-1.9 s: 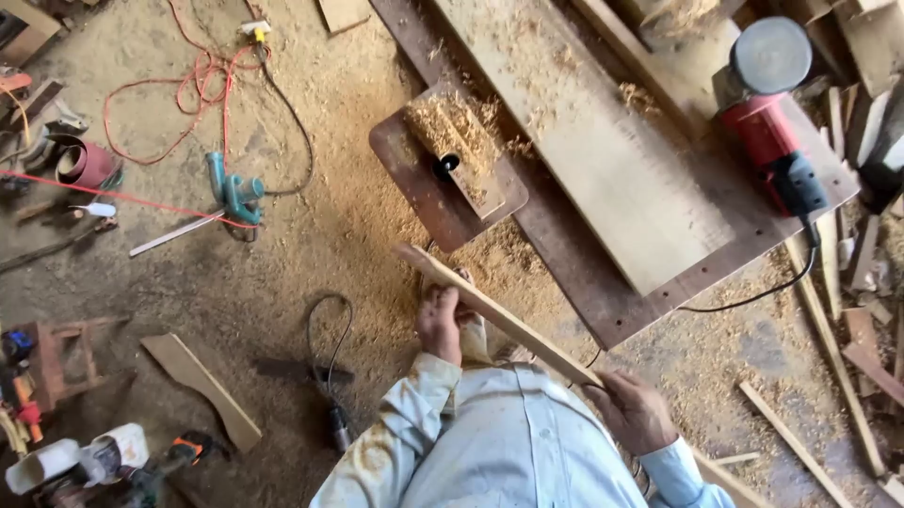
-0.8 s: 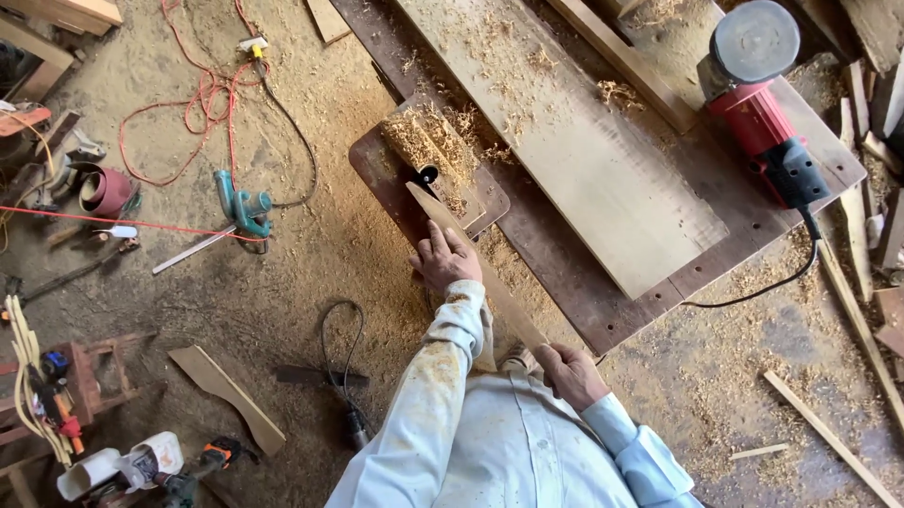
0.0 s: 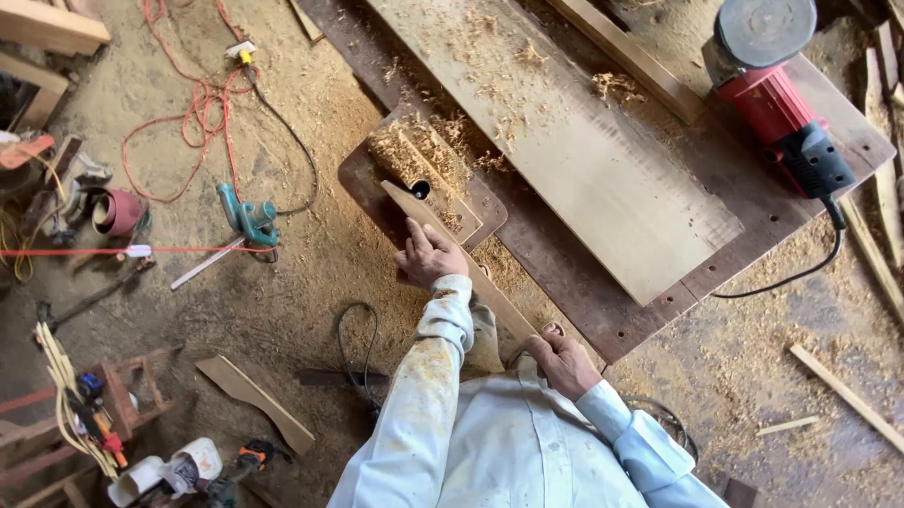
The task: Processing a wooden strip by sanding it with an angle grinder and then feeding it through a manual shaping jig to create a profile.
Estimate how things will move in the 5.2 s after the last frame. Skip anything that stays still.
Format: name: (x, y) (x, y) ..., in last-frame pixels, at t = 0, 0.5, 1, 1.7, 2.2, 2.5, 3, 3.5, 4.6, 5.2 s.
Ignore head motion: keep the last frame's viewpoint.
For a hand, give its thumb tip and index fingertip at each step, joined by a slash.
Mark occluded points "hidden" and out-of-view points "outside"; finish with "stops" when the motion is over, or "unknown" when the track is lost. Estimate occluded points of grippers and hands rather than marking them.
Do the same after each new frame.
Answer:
grooved wooden strip with a tapered end: (511, 315) (495, 297) (476, 272) (439, 228) (422, 209) (421, 213) (425, 212) (419, 208) (371, 156) (372, 155)
left hand: (426, 227)/(411, 219) (409, 209)/(394, 200) (387, 183)/(374, 174) (359, 147)/(344, 139) (339, 131)/(328, 123) (348, 134)/(336, 129) (396, 191)/(382, 183) (379, 177)/(365, 170) (375, 173)/(364, 169) (393, 190)/(376, 181)
right hand: (531, 337)/(534, 360) (512, 315)/(517, 339) (488, 290)/(497, 317) (458, 247)/(471, 280) (439, 230)/(455, 262) (435, 230)/(450, 271) (445, 235)/(455, 265) (498, 290)/(504, 318) (440, 234)/(462, 255) (469, 270)/(483, 290)

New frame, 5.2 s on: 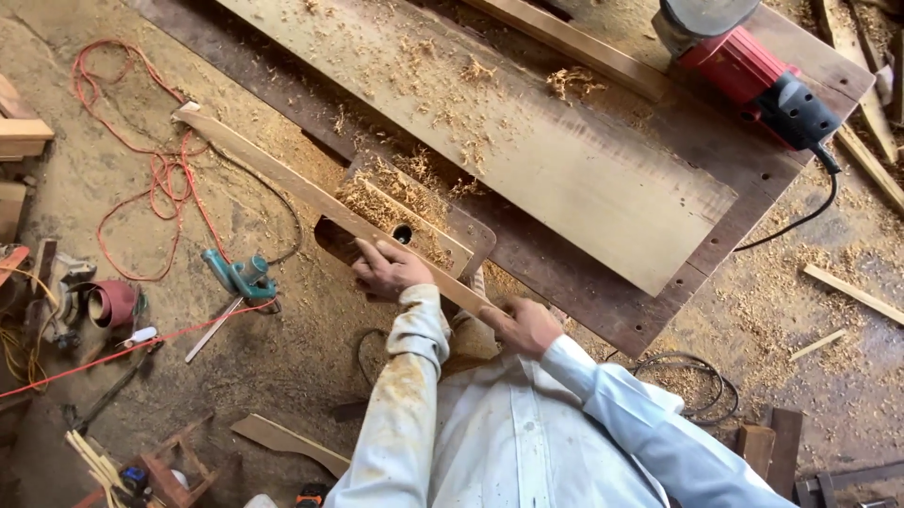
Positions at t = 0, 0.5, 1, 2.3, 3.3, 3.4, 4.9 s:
grooved wooden strip with a tapered end: (346, 219) (310, 191) (296, 183) (240, 146) (300, 393) (384, 373) (679, 410)
left hand: (377, 243)/(357, 239) (336, 213)/(316, 209) (390, 249)/(371, 244) (312, 201)/(292, 201) outside outside unknown
right hand: (473, 312)/(492, 323) (448, 287)/(466, 296) (436, 282)/(456, 289) (491, 310)/(493, 325) (505, 372)/(497, 368) (499, 405)/(486, 362) (727, 401)/(681, 379)

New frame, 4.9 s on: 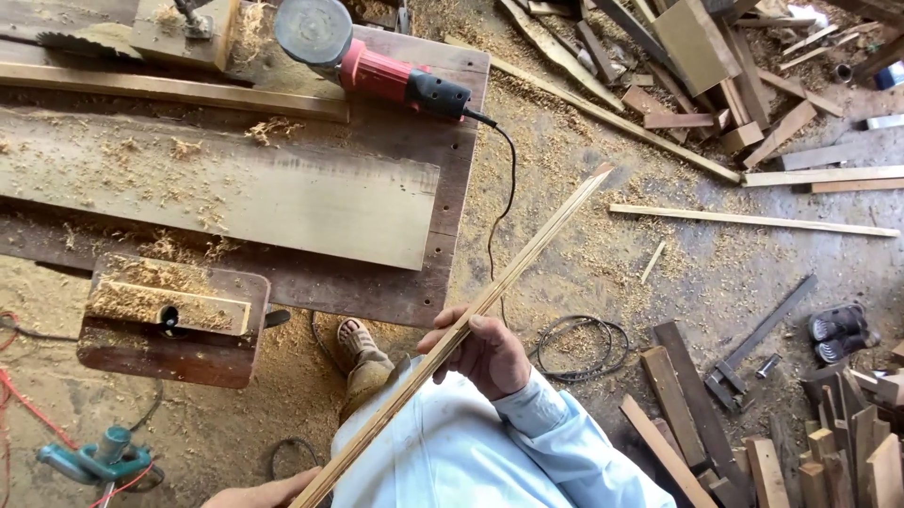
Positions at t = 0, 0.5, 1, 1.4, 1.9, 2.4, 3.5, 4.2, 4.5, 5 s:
grooved wooden strip with a tapered end: (445, 346) (425, 380) (450, 348) (505, 366) (429, 374) (393, 364) (361, 361) (323, 352) (302, 349) (249, 340)
right hand: (474, 319)/(438, 320) (491, 308)/(458, 313) (480, 347)/(483, 345) (486, 384)/(485, 367) (394, 379)/(394, 376) (375, 366)/(391, 377) (361, 362)/(380, 377) (339, 357)/(364, 373) (351, 355)/(376, 370) (329, 346)/(352, 363)

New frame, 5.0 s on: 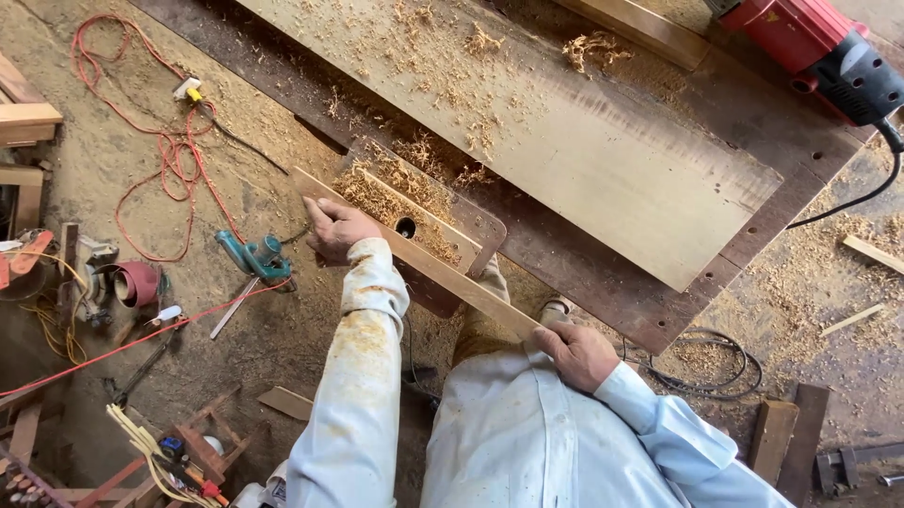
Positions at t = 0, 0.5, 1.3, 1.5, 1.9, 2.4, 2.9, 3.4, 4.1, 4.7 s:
grooved wooden strip with a tapered end: (459, 284) (425, 265) (436, 272) (421, 259) (372, 227) (343, 210) (350, 215) (331, 201) (303, 191) (274, 171)
left hand: (318, 201)/(308, 196) (292, 187)/(286, 185) (402, 254)/(382, 249) (388, 244)/(370, 240) (338, 214)/(321, 209) (311, 195)/(299, 194) (407, 254)/(389, 249) (379, 237)/(361, 233) (387, 242)/(366, 237) (339, 219)/(322, 214)
right hand: (533, 325)/(544, 347) (504, 309)/(518, 333) (509, 316)/(516, 333) (515, 320)/(526, 340) (498, 308)/(517, 332) (472, 283)/(488, 309) (474, 287)/(485, 304) (474, 291)/(485, 305) (455, 280)/(478, 293) (494, 299)/(509, 331)

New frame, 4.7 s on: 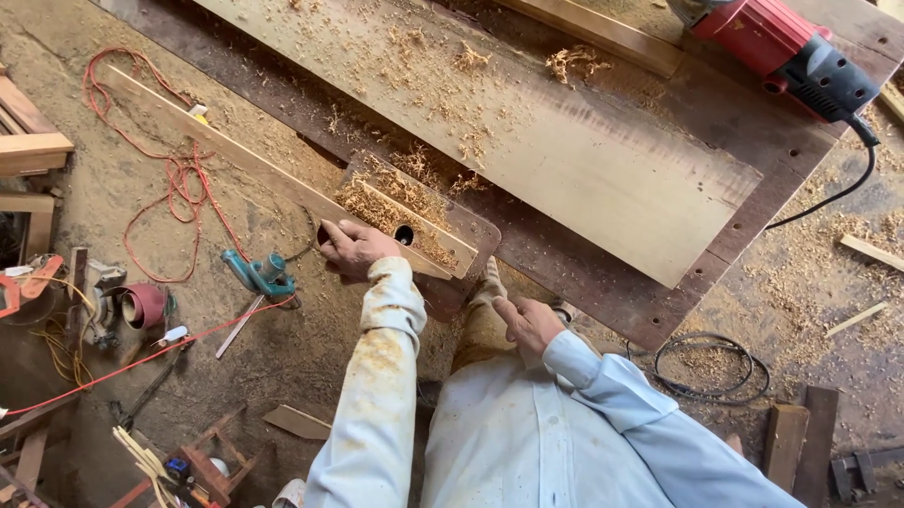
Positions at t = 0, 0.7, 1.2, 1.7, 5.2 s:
grooved wooden strip with a tapered end: (280, 179) (255, 163) (223, 150) (149, 333) (739, 456)
left hand: (342, 224)/(325, 221) (327, 192)/(293, 200) (289, 173)/(263, 174) (172, 404)/(208, 393) outside/(509, 475)
right hand: (494, 297)/(510, 329) (502, 294)/(512, 324) (519, 298)/(525, 325) (565, 335)/(553, 344) outside

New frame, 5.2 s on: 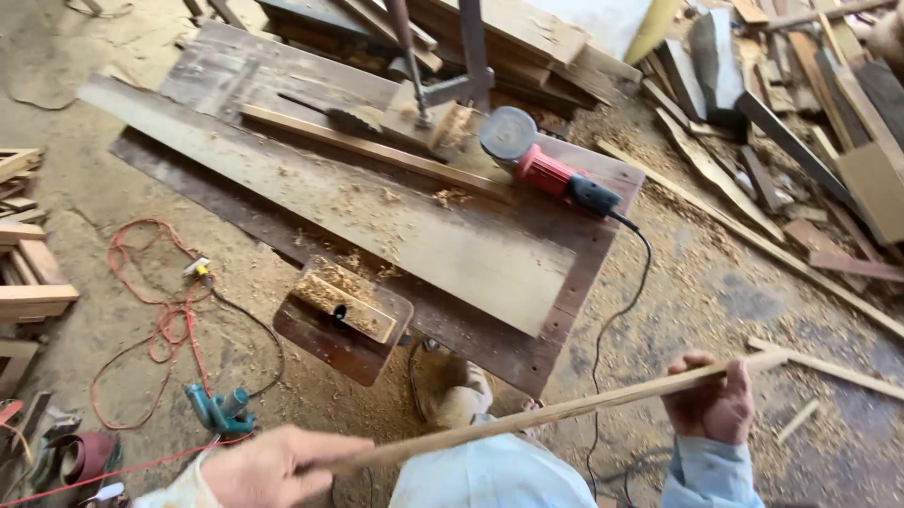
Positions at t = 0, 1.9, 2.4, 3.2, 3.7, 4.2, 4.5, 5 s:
grooved wooden strip with a tapered end: (544, 413) (368, 157) stops
plain wooden strip with a tapered end: (381, 24) outside outside (735, 354) (609, 432) (550, 447) (576, 447) (666, 453)
left hand: (334, 472)/(376, 447) (431, 71)/(412, 73) outside (440, 465)/(442, 414) (394, 492)/(397, 453) (347, 498)/(370, 461) (361, 490)/(375, 476) (411, 483)/(423, 501)

